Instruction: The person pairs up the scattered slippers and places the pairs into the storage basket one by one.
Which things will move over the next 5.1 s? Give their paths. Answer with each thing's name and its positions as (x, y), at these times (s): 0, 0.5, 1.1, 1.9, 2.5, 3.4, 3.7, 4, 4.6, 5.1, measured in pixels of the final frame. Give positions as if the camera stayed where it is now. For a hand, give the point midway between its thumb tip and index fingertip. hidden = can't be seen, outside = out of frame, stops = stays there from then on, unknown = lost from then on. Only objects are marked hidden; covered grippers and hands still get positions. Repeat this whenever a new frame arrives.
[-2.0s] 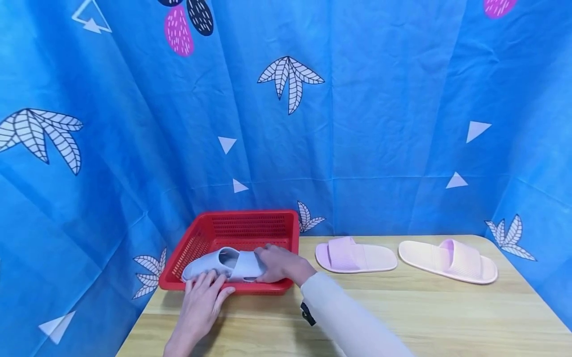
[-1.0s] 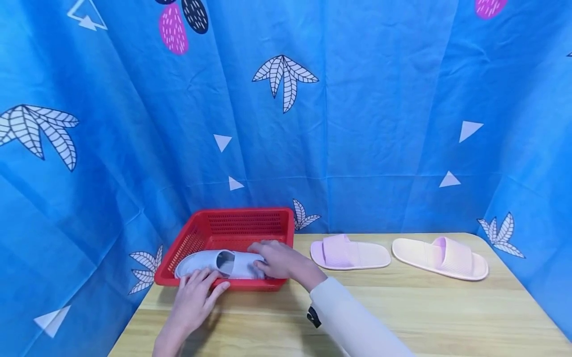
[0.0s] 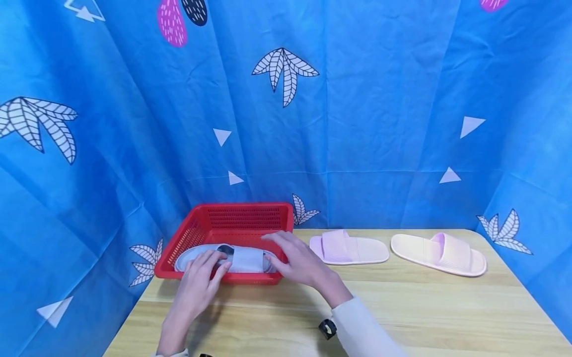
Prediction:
left hand: (225, 263) (248, 248) (285, 234) (319, 226) (330, 231) (336, 236) unknown
right hand: (258, 250) (285, 244) (336, 236) (395, 238) (421, 242) (441, 243) (442, 244) (442, 246) (443, 255) (444, 261)

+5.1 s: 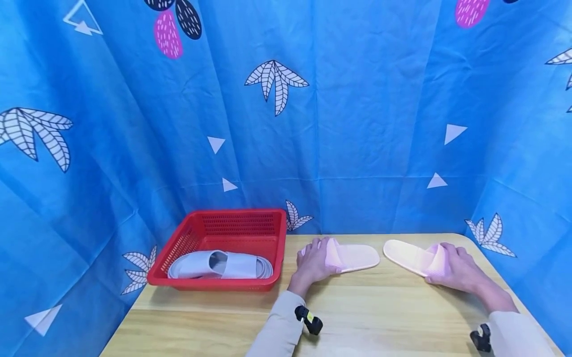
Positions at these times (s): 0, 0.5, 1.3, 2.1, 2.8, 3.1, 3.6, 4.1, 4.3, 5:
pink slipper: (341, 257) (340, 252) (334, 241) (316, 233) (306, 231) (302, 229) (304, 228) (306, 227) (307, 228) (309, 231)
pink slipper: (428, 260) (432, 258) (436, 245) (443, 237) (445, 233) (442, 232) (436, 232) (427, 232) (424, 233) (417, 236)
left hand: (332, 254) (331, 249) (323, 239) (304, 234) (291, 234) stops
right hand: (432, 264) (436, 260) (441, 245) (453, 240) (458, 240) (457, 241) (452, 239) (445, 241) (442, 241) (431, 244)

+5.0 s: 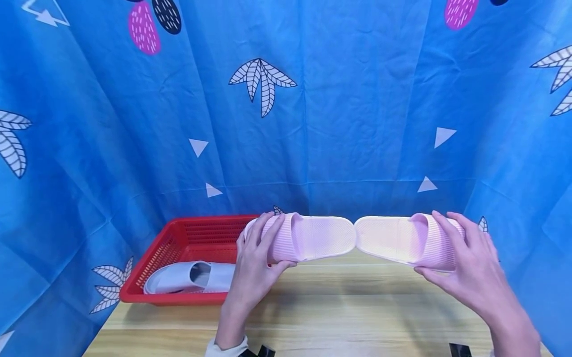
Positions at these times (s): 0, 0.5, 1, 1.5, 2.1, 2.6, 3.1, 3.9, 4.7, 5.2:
pink slipper: (299, 238) (303, 239) (307, 241) (311, 243) (319, 246) (325, 249) (329, 250) (335, 253) (339, 257) (342, 259)
pink slipper: (411, 241) (406, 241) (402, 242) (396, 244) (388, 246) (383, 248) (381, 250) (375, 253) (367, 258) (364, 260)
left hand: (285, 242) (289, 243) (293, 245) (297, 246) (304, 249) (309, 251) (314, 253) (320, 256) unknown
right hand: (425, 248) (416, 248) (411, 251) (409, 251) (397, 253) (392, 254) (383, 257) (374, 256) (365, 263) (360, 265)

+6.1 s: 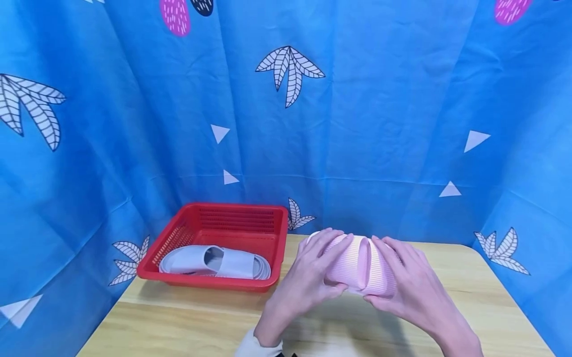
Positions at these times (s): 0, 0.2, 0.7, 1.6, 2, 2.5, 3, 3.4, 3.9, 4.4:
pink slipper: (352, 262) (353, 261) (349, 252) (344, 242) (337, 239) (327, 235) (309, 224) (279, 217) (250, 215) (237, 222)
pink slipper: (374, 267) (374, 266) (374, 263) (368, 252) (360, 249) (349, 244) (331, 234) (300, 223) (268, 218) (252, 223)
left hand: (347, 265) (345, 263) (313, 258) (240, 268) (216, 281) stops
right hand: (367, 270) (367, 270) (371, 265) (363, 254) (355, 250) (344, 245) (327, 234) (296, 222) (266, 219) (250, 225)

